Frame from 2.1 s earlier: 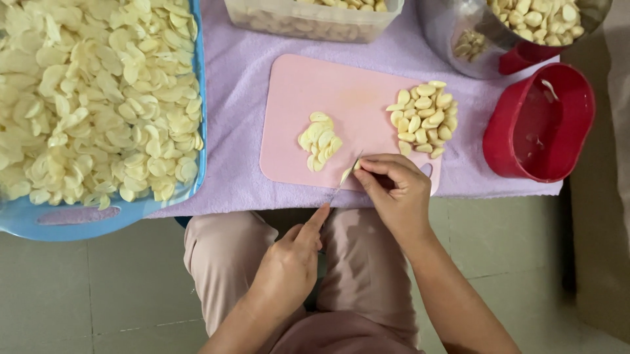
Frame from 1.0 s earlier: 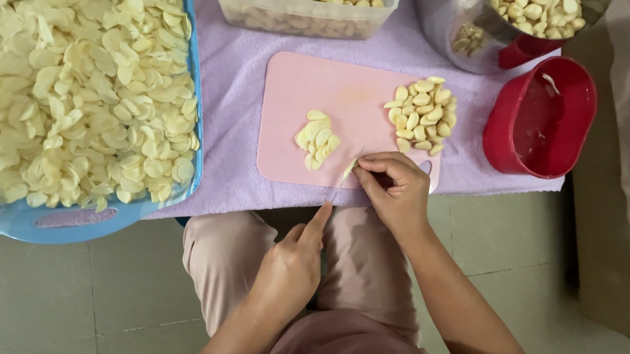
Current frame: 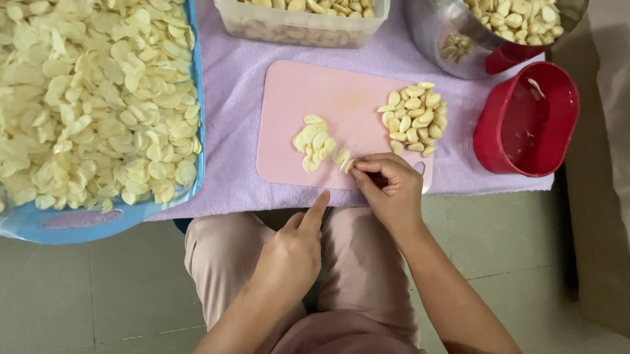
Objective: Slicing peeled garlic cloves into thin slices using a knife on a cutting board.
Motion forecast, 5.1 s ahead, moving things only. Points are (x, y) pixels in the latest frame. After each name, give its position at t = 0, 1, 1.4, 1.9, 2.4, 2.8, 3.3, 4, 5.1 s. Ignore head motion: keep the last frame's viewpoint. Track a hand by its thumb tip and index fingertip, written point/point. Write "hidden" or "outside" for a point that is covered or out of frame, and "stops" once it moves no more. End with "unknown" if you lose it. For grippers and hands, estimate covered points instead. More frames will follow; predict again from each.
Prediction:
left hand: (313, 233)/(323, 195) (309, 241)/(324, 202) (313, 237)/(327, 198) (308, 247)/(324, 203) (308, 247)/(323, 204) (313, 241)/(324, 202) stops

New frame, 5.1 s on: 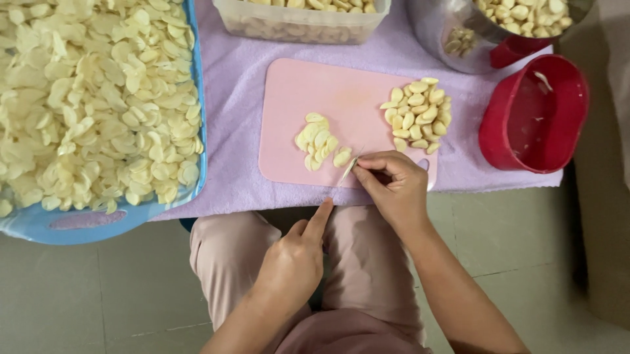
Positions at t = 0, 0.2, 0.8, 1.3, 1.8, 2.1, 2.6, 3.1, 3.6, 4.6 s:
left hand: (314, 240)/(325, 201) (312, 240)/(325, 202) (308, 240)/(326, 201) (310, 244)/(325, 203) (316, 234)/(331, 195) (312, 240)/(327, 200) (314, 235)/(328, 199) (312, 239)/(329, 197) (304, 233)/(332, 188) (312, 218)/(324, 186)
right hand: (356, 168)/(359, 163) (361, 167)/(359, 165) (360, 166)/(358, 166) (362, 165)/(361, 164) (362, 165)/(364, 166) (361, 165)/(363, 165) (363, 165)/(363, 164) (363, 165)/(362, 164) (362, 165)/(361, 163) (421, 112)/(433, 101)

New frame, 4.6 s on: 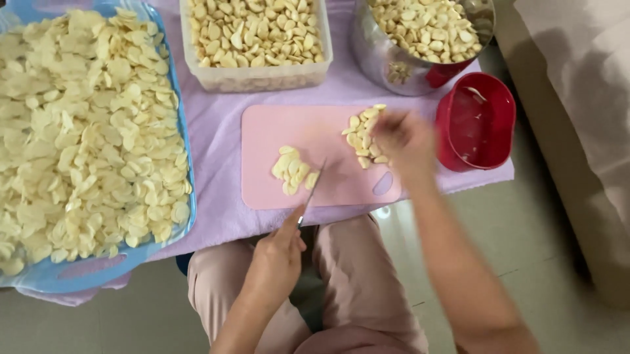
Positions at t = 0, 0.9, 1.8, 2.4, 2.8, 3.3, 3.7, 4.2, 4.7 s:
peeled garlic clove: hidden (348, 173) (320, 182) stops
left hand: (295, 238)/(302, 208) (301, 238)/(307, 208) (300, 249)/(304, 215) (302, 258)/(306, 220) (300, 257)/(306, 217) (299, 244)/(306, 208) (303, 248)/(307, 212) (303, 249)/(307, 212) (300, 255)/(305, 218)
right hand: (373, 133)/(381, 123) (351, 178)/(349, 170) (326, 185)/(325, 180) stops

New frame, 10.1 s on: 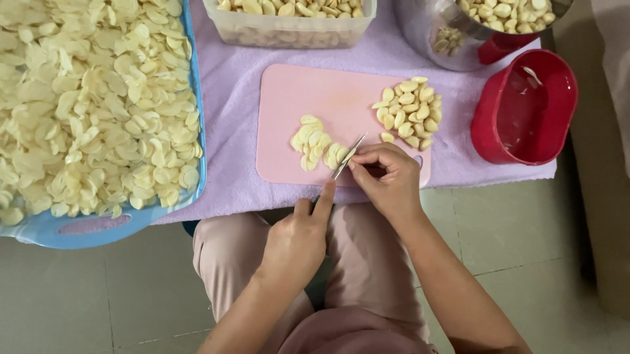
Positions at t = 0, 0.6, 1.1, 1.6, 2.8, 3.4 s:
small kitchen knife: (336, 176) (334, 183) (332, 185) (330, 187) (327, 190) (311, 190)
left hand: (309, 222)/(330, 183) (312, 231)/(325, 192) (315, 231)/(324, 194) (312, 234)/(322, 198) (308, 223)/(323, 189) (292, 210)/(310, 185)
right hand: (350, 162)/(353, 156) (354, 161)/(355, 162) (353, 163)/(354, 162) (354, 163)/(352, 162) (391, 124)/(417, 112) (512, 110)/(509, 97)

